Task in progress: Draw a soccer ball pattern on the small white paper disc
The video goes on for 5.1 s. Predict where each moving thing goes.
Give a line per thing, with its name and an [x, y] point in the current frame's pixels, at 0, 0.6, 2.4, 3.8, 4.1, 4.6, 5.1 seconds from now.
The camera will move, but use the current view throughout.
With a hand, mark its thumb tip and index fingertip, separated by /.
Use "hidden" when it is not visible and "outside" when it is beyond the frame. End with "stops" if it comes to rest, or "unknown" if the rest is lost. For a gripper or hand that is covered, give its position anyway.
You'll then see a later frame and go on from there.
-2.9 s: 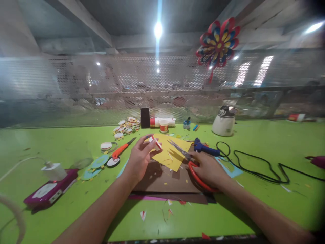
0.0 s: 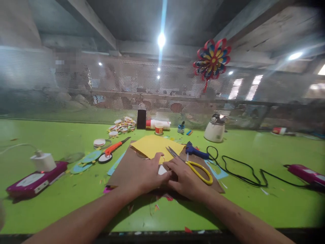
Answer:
left hand: [172, 172]/[163, 156] [165, 182]/[164, 166] [155, 201]/[155, 189] unknown
right hand: [168, 179]/[163, 171] [172, 179]/[166, 160] [174, 196]/[176, 195] [163, 223]/[165, 201] [170, 208]/[168, 210] [170, 206]/[171, 210] [169, 206]/[168, 208]

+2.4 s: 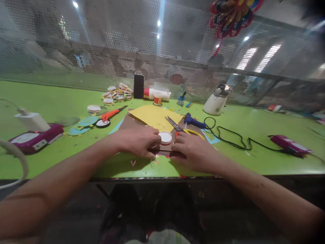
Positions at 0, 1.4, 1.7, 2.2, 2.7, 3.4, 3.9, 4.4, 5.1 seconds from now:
small red paper hexagon: [168, 157] [168, 157] hidden hidden hidden hidden hidden [170, 133] [165, 138]
right hand: [172, 155]/[174, 155] [161, 173]/[164, 159] [168, 164]/[165, 165] [168, 162]/[168, 165] [167, 162]/[166, 163] [166, 162]/[165, 164] [172, 156]/[158, 151] [173, 127]/[170, 125] [168, 137]/[165, 139]

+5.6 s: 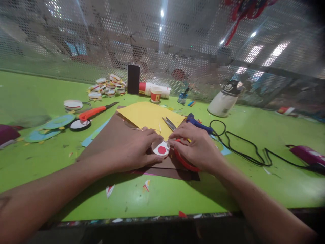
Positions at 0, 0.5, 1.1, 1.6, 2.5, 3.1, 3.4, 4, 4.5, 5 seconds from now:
small white paper disc: [161, 149] [159, 154] stops
small red paper hexagon: [161, 150] [160, 157] [162, 157] [163, 159] [160, 156] stops
left hand: [166, 157]/[163, 146] [164, 164]/[164, 132] [162, 163]/[167, 129] [163, 167]/[170, 132] [162, 165]/[168, 135] [165, 166]/[169, 133] [166, 166]/[169, 134] [165, 166]/[169, 137] [165, 166]/[165, 134] [161, 166]/[164, 135]
right hand: [171, 140]/[169, 141] [164, 157]/[167, 149] [167, 149]/[167, 149] [165, 163]/[166, 163] [170, 151]/[164, 152] [164, 160]/[165, 160] [164, 157]/[165, 159] [170, 151]/[162, 152] [170, 158]/[165, 163] [166, 156]/[168, 163]

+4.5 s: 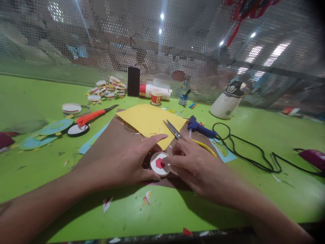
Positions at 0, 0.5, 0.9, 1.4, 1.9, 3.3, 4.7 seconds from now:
right hand: [172, 166]/[167, 171] [168, 164]/[170, 171] [174, 168]/[171, 175] [169, 166]/[166, 167] [170, 168]/[168, 174] [168, 165]/[165, 170] [168, 165]/[160, 163]

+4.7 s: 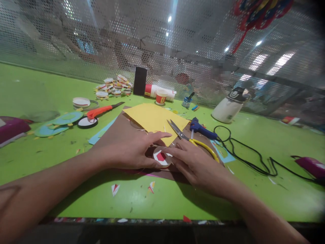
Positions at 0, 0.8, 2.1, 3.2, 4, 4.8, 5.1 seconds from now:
right hand: [171, 160]/[164, 158] [174, 163]/[171, 169] [170, 164]/[170, 173] [172, 158]/[166, 160] [169, 161]/[167, 165] [171, 162]/[171, 169] [171, 159]/[162, 160]

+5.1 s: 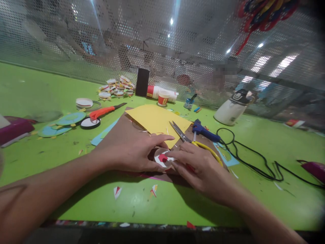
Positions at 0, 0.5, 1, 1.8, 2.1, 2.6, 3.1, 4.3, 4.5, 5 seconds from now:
right hand: [175, 162]/[165, 163] [177, 155]/[163, 154] [181, 151]/[169, 150] [175, 156]/[162, 157] [165, 165]/[159, 162] [165, 167]/[160, 168] [181, 153]/[168, 158] [169, 167]/[161, 171] [172, 166]/[162, 170] [173, 165]/[163, 170]

